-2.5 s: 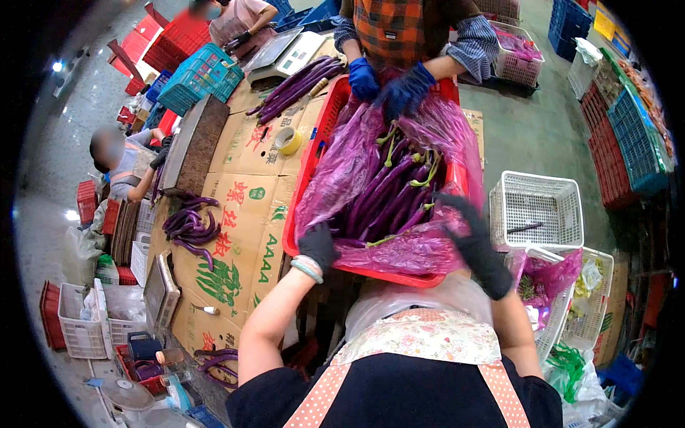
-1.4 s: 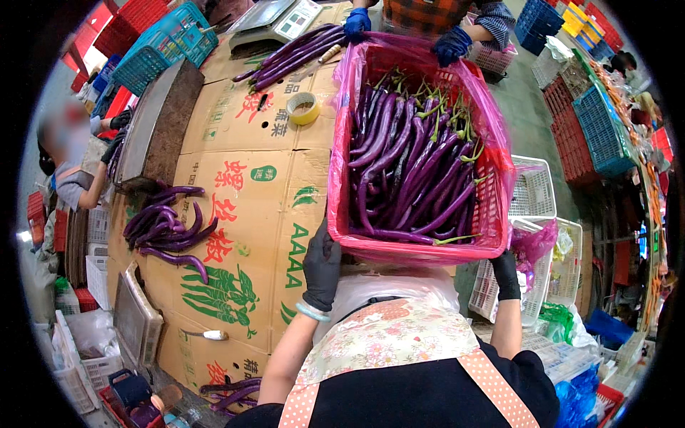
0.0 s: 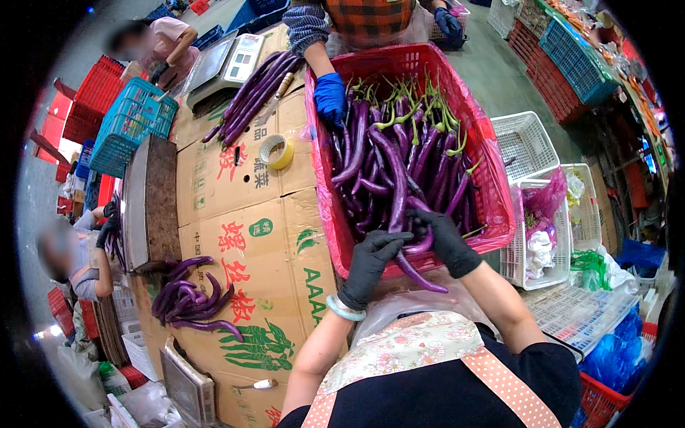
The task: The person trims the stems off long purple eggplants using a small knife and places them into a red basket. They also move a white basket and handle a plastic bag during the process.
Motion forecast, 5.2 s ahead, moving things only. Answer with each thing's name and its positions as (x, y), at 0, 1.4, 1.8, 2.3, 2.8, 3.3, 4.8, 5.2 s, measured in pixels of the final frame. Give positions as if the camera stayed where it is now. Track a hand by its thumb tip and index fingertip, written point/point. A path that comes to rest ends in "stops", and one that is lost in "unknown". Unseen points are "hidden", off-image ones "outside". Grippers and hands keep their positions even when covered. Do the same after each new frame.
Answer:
small bunch of curved purple eggplants: (401, 203) (599, 201) (533, 135) (521, 141) (521, 141) (521, 141) hidden hidden
hook-shaped purple eggplant: (407, 250) (407, 250) (407, 250) (397, 252) (426, 228) (427, 244) (288, 336) (288, 336)
left hand: (398, 245)/(405, 235) (414, 240)/(410, 225) (404, 246)/(398, 237) (415, 272)/(408, 263) (409, 259)/(397, 248) (413, 246)/(390, 227) (330, 391)/(322, 385) (323, 420)/outside
right hand: (417, 209)/(408, 212) (630, 235)/(620, 222) (547, 150)/(544, 140) (421, 251)/(414, 246) (460, 224)/(455, 234) (498, 218)/(478, 210) (292, 333)/(293, 336) (292, 334)/(308, 338)

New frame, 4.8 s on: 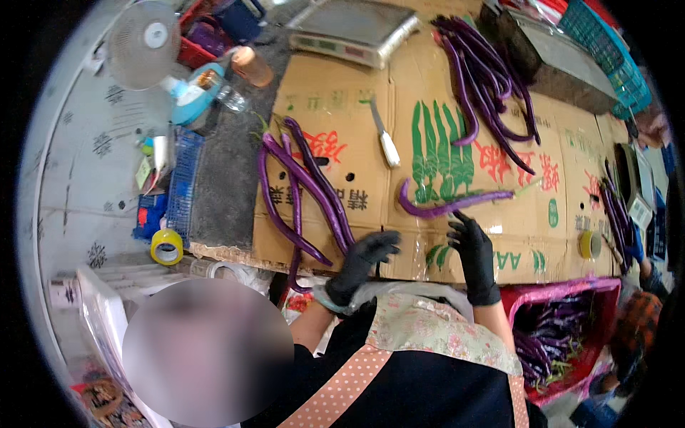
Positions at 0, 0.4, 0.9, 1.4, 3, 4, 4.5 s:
bunch of slender purple eggplants: (303, 198) (303, 198) (308, 174) (368, 116) hidden hidden hidden
curved knife with white handle: (383, 135) (383, 135) (383, 135) (383, 135) (383, 135) (423, 141) (537, 336)
left hand: (386, 248)/(391, 235) (312, 206)/(280, 197) (331, 203)/(292, 173) (371, 205)/(359, 170) (483, 234)/(488, 211) (427, 173)/(424, 155) (452, 210)/(452, 190)
right hand: (470, 223)/(457, 216) (458, 214)/(441, 224) (448, 230)/(434, 232) (456, 267)/(484, 232) outside (500, 315)/(507, 301) (519, 330)/(519, 324)

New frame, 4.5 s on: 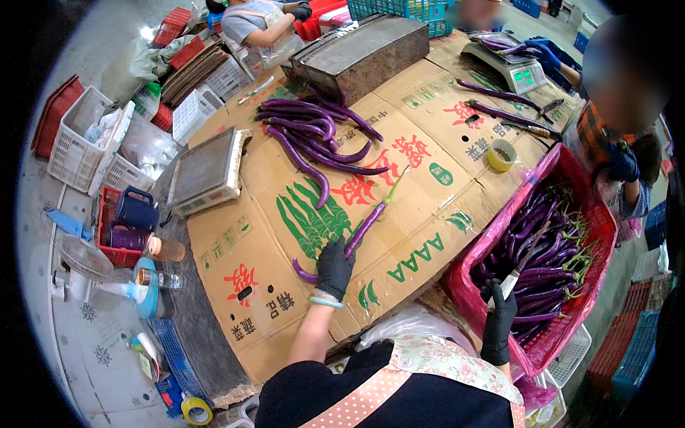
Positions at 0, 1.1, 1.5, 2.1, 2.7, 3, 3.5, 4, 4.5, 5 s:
hook-shaped purple eggplant: (351, 244) (261, 301) stops
curved knife with white handle: (515, 273) (393, 167) (483, 263) (521, 285) (564, 368) (557, 362) (554, 353) (602, 320) (621, 334) (606, 343)
long dark purple eggplant: (337, 165) (329, 174) (370, 192) (415, 198) hidden hidden hidden hidden hidden hidden
pair of long purple eggplants: hidden hidden hidden hidden hidden (524, 255) (553, 244) (566, 276) (573, 314) (562, 305)
left hand: (358, 252)/(347, 238) (297, 231)/(299, 222) (353, 184)/(355, 168) (416, 200)/(410, 177) (466, 199)/(472, 187) (524, 268)/(532, 251) (565, 236)/(564, 226) (543, 227)/(543, 207) (540, 261)/(544, 240) (511, 241)/(519, 238)
right hand: (494, 285)/(492, 279) (381, 189)/(382, 181) (460, 260)/(462, 253) (499, 275)/(511, 261) (552, 353)/(558, 349) (544, 349)/(550, 346) (544, 346)/(547, 339) (590, 319)/(593, 299) (608, 336)/(612, 309) (591, 344)/(602, 318)

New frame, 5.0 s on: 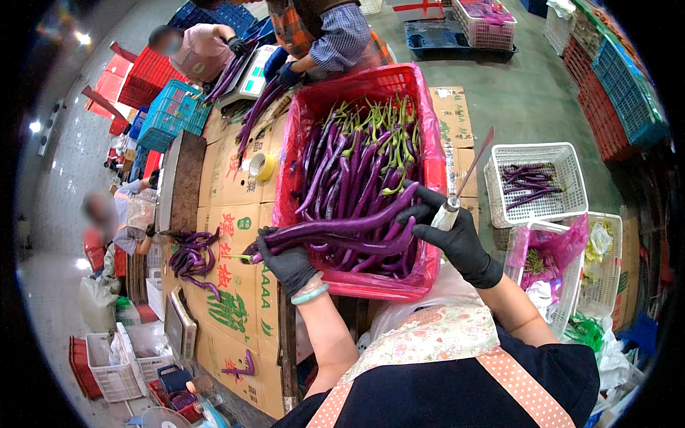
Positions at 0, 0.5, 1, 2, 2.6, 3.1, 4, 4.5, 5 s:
curved knife with white handle: (456, 199) (446, 194) (436, 167) (379, 243) (369, 252) (384, 241) (355, 245) (426, 199) (432, 221)
pair of long purple eggplants: (337, 234) (304, 257) (222, 280) (336, 284) (350, 290) (355, 286) (350, 278) (257, 263) (206, 280)
left hand: (259, 241)/(264, 232) (248, 265)/(243, 249) (193, 269)/(200, 227) (327, 255)/(359, 251) (354, 251)/(381, 249) (359, 253)/(387, 255) (352, 254)/(371, 249) (225, 239)/(247, 224) (157, 303)/(161, 296)
right hand: (415, 230)/(412, 185) (415, 215)/(411, 184) (413, 199)/(407, 174) (392, 244)/(380, 220) (389, 240)/(370, 225) (398, 232)/(384, 219) (370, 243)/(362, 231) (415, 205)/(414, 194) (427, 232)/(431, 224)

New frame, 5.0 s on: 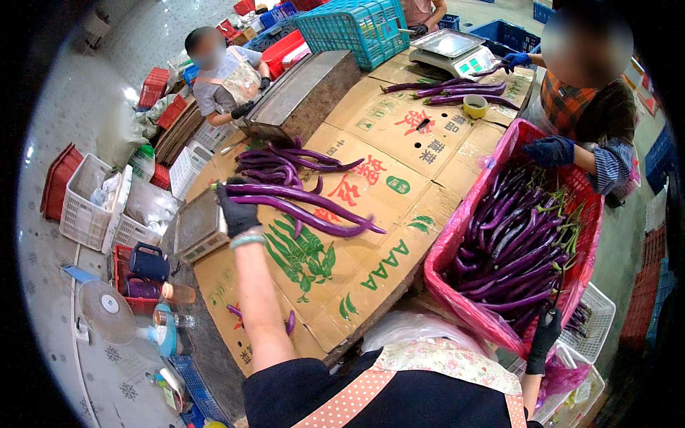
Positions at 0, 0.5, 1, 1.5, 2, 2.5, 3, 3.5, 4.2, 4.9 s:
curved knife with white handle: (553, 305) (552, 325) (552, 333) (544, 332) (548, 330) (545, 304) (563, 279) (589, 301) (587, 311) (568, 312)
pair of long purple eggplants: (300, 205) (294, 176) hidden hidden hidden hidden hidden hidden hidden hidden
bunch of three long purple eggplants: hidden hidden (520, 276) (506, 275) (518, 244) (484, 227) (481, 235) (501, 222) (500, 228) (484, 246)
left hand: (213, 184)/(226, 180) (308, 151)/(316, 145) (527, 297)/(541, 258) (523, 287)/(524, 263) (525, 250)/(528, 232) (458, 172)/(469, 150) (436, 184)/(451, 146) (475, 197)/(477, 165) (461, 208)/(457, 175) (439, 198)/(464, 181)
right hand: (545, 311)/(550, 307) (545, 326)/(555, 320) (544, 327)/(554, 326) (541, 327)/(550, 323) (540, 327)/(550, 324) (538, 301)/(545, 289) (553, 273)/(548, 247) (566, 289)/(583, 267) (574, 288)/(587, 277) (553, 302)/(558, 295)

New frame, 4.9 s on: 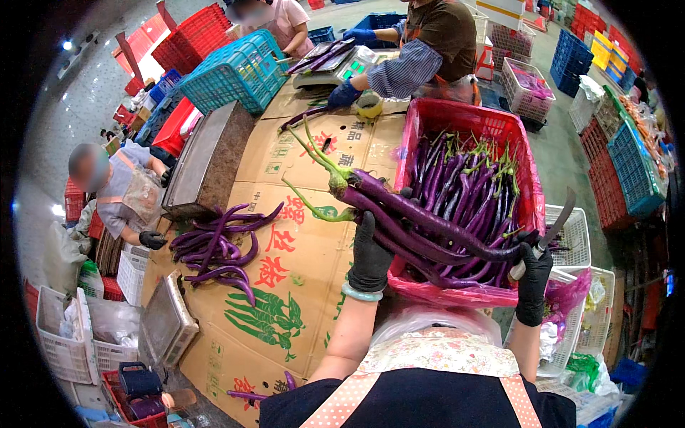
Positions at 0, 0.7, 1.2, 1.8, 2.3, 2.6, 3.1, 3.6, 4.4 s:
curved knife with white handle: (541, 246) (450, 203) (449, 188) (488, 185) (478, 200) (534, 192) (468, 218) (352, 233) (350, 256)
bunch of three long purple eggplants: (428, 233) (427, 230) (423, 225) (442, 243) (445, 254) (432, 237) (399, 226) (332, 275) (277, 285)
left hand: (364, 212)/(383, 184) (426, 221)/(424, 203) (432, 219)/(428, 201) (449, 233)/(448, 207) (466, 243)/(471, 219) (438, 224)/(437, 201) (355, 196)/(359, 179) (289, 274)/(290, 262) (297, 281)/(294, 275)
right hand: (521, 245)/(523, 237) (434, 221)/(437, 200) (474, 192)/(473, 182) (513, 184)/(508, 172) (504, 199)/(503, 189) (528, 203)/(532, 198) (447, 244)/(441, 213) (351, 255)/(346, 240) (347, 273)/(333, 246)

